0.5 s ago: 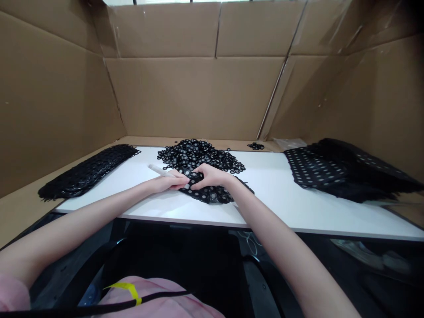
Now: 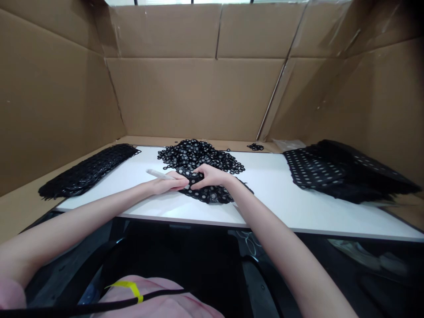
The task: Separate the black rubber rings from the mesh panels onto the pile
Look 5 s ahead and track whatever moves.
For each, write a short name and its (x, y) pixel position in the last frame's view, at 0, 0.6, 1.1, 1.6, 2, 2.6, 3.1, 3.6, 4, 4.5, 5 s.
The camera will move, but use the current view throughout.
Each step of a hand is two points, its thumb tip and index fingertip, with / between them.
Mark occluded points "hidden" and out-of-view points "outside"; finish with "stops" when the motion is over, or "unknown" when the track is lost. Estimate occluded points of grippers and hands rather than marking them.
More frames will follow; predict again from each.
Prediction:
white utility knife: (166, 178) (166, 177) (163, 178) (163, 177) (164, 176) (165, 176) (164, 174) (161, 166) (163, 167) (163, 167) (165, 171)
left hand: (189, 181)/(174, 189) (190, 181)/(174, 188) (187, 177)/(176, 189) (186, 177)/(175, 190) (187, 177)/(176, 190) (189, 182)/(172, 190) (185, 176)/(173, 188) (167, 151)/(181, 173) (177, 159)/(181, 175) (180, 162)/(178, 179) (184, 167)/(181, 181)
right hand: (192, 190)/(199, 184) (192, 190)/(202, 183) (191, 194)/(201, 186) (192, 193)/(200, 186) (191, 193)/(201, 184) (190, 194)/(198, 184) (193, 192)/(203, 180) (190, 181)/(196, 179) stops

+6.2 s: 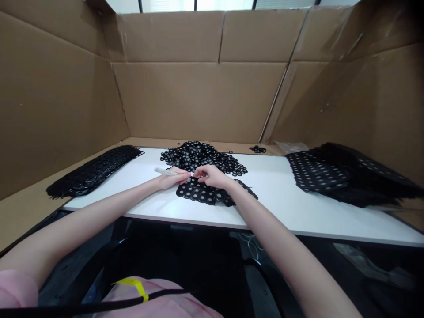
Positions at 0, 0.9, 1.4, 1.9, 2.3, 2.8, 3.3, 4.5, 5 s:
right hand: (200, 180)/(195, 180) (193, 184)/(199, 181) (193, 184)/(197, 183) (191, 185)/(200, 182) (189, 188)/(202, 183) stops

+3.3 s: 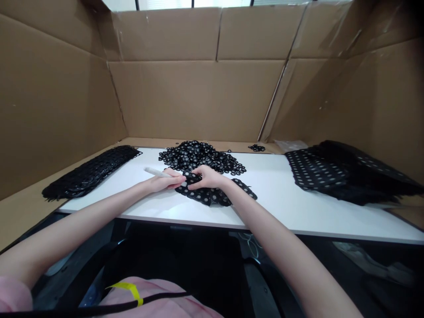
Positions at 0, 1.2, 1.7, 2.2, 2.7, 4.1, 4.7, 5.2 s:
right hand: (187, 189)/(195, 185) (187, 189)/(199, 183) (188, 189)/(199, 182) (188, 191)/(199, 184) (190, 190)/(197, 185) (189, 179)/(192, 181) stops

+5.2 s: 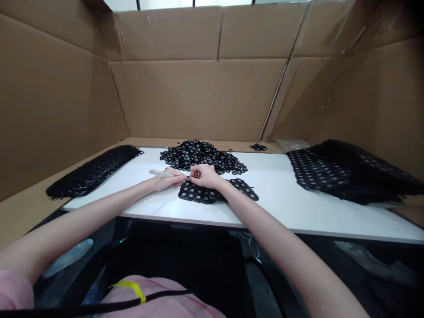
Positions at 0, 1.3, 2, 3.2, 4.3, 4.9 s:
right hand: (191, 179)/(193, 180) (187, 184)/(192, 181) (185, 187)/(197, 182) (184, 188)/(196, 184) stops

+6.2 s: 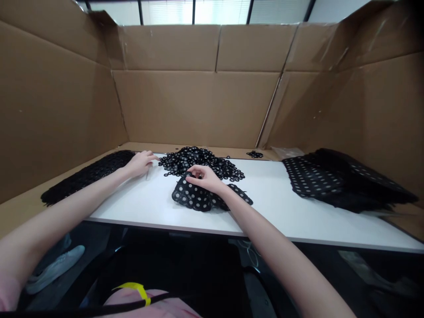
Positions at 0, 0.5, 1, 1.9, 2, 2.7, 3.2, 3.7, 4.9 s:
black rubber ring mesh panel: (203, 196) (214, 173) (217, 143) (196, 183) stops
left hand: (155, 164)/(161, 162) (204, 162)/(210, 141) (218, 152)/(228, 136) (194, 166)/(198, 152) (199, 167)/(199, 151) (201, 173)/(200, 161) (200, 172)/(199, 174) (198, 168)/(201, 160) (196, 142)/(198, 144)
right hand: (187, 179)/(188, 175) (221, 152)/(216, 155) (270, 150)/(226, 156) (195, 169)/(195, 165) (195, 173)/(195, 170) (197, 167)/(206, 174) (198, 167)/(208, 171) (196, 167)/(206, 173) (199, 166)/(200, 169)

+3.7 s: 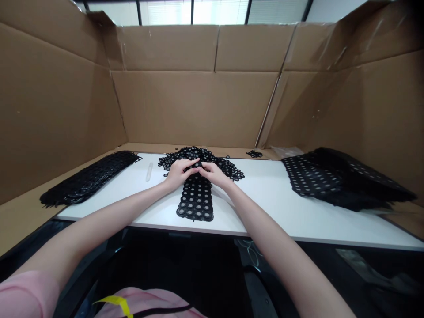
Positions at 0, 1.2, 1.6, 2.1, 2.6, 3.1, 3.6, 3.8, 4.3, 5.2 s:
left hand: (198, 168)/(201, 160) (196, 142)/(198, 144) (193, 146)/(197, 148) (208, 167)/(207, 166) (208, 169)/(203, 174) (209, 172)/(201, 176) (209, 174)/(200, 178) (208, 174)/(201, 178) (204, 174)/(203, 173) (204, 172)/(200, 174)
right hand: (196, 167)/(205, 173) (199, 166)/(200, 170) (206, 158)/(207, 163) (209, 159)/(205, 156) (205, 164)/(201, 164) (204, 163)/(204, 169) (207, 162)/(207, 170) (208, 158)/(207, 166) (220, 147)/(217, 152) (206, 159)/(206, 158)

